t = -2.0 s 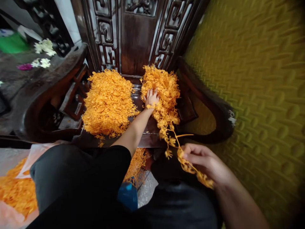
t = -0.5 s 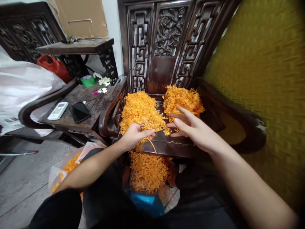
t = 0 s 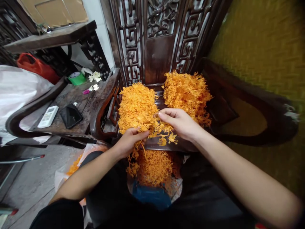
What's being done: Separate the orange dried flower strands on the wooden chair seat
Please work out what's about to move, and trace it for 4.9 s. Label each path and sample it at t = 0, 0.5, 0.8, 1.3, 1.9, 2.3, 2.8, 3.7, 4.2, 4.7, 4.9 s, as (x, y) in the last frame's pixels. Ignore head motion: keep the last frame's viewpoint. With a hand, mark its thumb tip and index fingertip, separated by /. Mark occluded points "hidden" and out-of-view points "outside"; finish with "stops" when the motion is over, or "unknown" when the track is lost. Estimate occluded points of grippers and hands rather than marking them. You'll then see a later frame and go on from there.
orange branching flower strand: (150, 132) (150, 136) (154, 135) (159, 134) (169, 133) (170, 135) (171, 145) (157, 134) (155, 132) (156, 128) (153, 131)
left hand: (151, 131)/(145, 140) (151, 134)/(140, 141) (150, 134)/(136, 142) (149, 138)/(155, 125) (181, 138)/(170, 143) (182, 145)/(168, 153) (182, 152)/(167, 158) (175, 132)/(161, 138) (168, 130)/(155, 139) (171, 125)/(156, 133) (166, 123)/(153, 131)
right hand: (157, 115)/(157, 119) (162, 130)/(162, 130) (170, 131)/(170, 130) (179, 123)/(180, 128) (171, 119)/(169, 117) (189, 110)/(189, 119) (204, 109)/(201, 119) (163, 113)/(167, 120) (172, 120)/(179, 120) (160, 117)/(167, 126) (161, 118)/(169, 123)

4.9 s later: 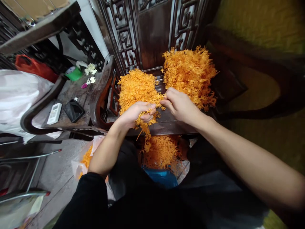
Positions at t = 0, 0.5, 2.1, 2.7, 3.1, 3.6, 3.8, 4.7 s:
orange branching flower strand: (150, 114) (146, 117) (151, 109) (141, 109) (148, 108) (151, 111) (156, 118) (164, 118)
left hand: (162, 103)/(150, 114) (153, 108)/(143, 119) (152, 96)/(155, 104) (139, 89)/(141, 96) (147, 92)/(149, 101) (160, 104)/(151, 113) (158, 101)/(155, 112) (177, 120)/(167, 124)

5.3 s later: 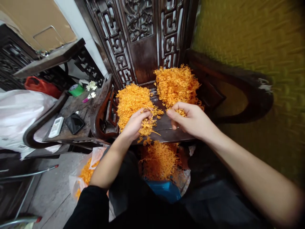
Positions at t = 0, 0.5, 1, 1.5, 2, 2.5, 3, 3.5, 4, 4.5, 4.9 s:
orange branching flower strand: (148, 125) (153, 126) (154, 117) (155, 122) (152, 124) (150, 125) (147, 126) (148, 126) (142, 125) (151, 123) (152, 124)
left hand: (152, 112)/(153, 112) (149, 106)/(149, 109) (156, 116)/(141, 111) (156, 119)/(151, 119) (153, 118)/(150, 120) (153, 121)/(147, 121) (149, 125)/(142, 124) (148, 122)/(141, 121) (141, 118)/(134, 116) (149, 120)/(142, 115) (152, 124)/(142, 116)
right hand: (165, 113)/(168, 118) (155, 117)/(154, 119) (155, 112)/(154, 112) (157, 108)/(158, 112) (157, 115)/(152, 109) (170, 100)/(166, 99) (182, 88)/(176, 93) (154, 119)/(148, 113) (185, 92)/(189, 91) (159, 117)/(154, 116) (156, 112)/(156, 115)

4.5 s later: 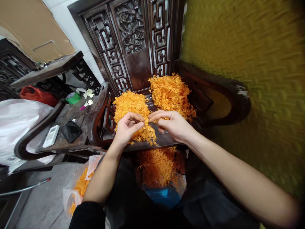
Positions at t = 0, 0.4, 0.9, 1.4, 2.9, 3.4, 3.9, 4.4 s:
orange branching flower strand: (147, 128) (148, 129) (149, 124) (145, 126) (95, 135) (97, 135) (111, 134) (151, 129)
left hand: (145, 125)/(138, 120) (148, 129)/(139, 121) (141, 120)/(136, 115) (145, 120)/(141, 117) (80, 138)/(80, 138) (85, 138)/(84, 136) (104, 121)/(98, 121) (152, 122)/(150, 112)
right hand: (154, 122)/(149, 122) (152, 117)/(151, 120) (157, 110)/(162, 114) (150, 119)/(148, 116) unknown

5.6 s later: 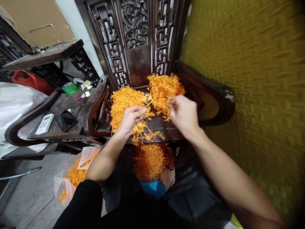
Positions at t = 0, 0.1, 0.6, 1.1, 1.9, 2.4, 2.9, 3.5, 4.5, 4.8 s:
orange branching flower strand: (143, 128) (141, 129) (142, 131) (140, 129) (142, 133) (142, 134) (135, 133) (144, 117) (144, 121) (149, 116)
left hand: (148, 109)/(143, 114) (145, 109)/(140, 114) (149, 114)/(144, 119) (146, 113)/(143, 118) (153, 128)/(146, 131) (154, 131)/(147, 133) (150, 123)/(143, 127) (141, 115)/(140, 105) (150, 117)/(150, 120) (152, 113)/(152, 119)
right hand: (169, 105)/(168, 108) (173, 104)/(173, 104) (184, 88)/(179, 94) (164, 103)/(169, 107) (175, 93)/(174, 100) (174, 95)/(175, 98) (159, 103)/(155, 98) (155, 103)/(152, 109) (145, 108)/(143, 113) (152, 101)/(147, 104)

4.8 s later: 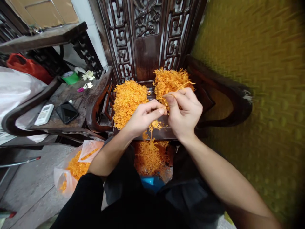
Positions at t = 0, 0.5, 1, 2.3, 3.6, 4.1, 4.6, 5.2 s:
orange branching flower strand: (162, 112) (151, 119) (148, 120) (161, 121) (161, 120) (159, 117) (163, 109) (164, 116)
left hand: (167, 110)/(165, 116) (157, 105)/(156, 112) (155, 109)/(156, 114) (161, 108)/(159, 106) (164, 121)/(161, 120) (159, 109)/(153, 111) (160, 106)/(150, 108) (158, 118)/(154, 119)
right hand: (168, 95)/(160, 99) (154, 100)/(149, 102) unknown

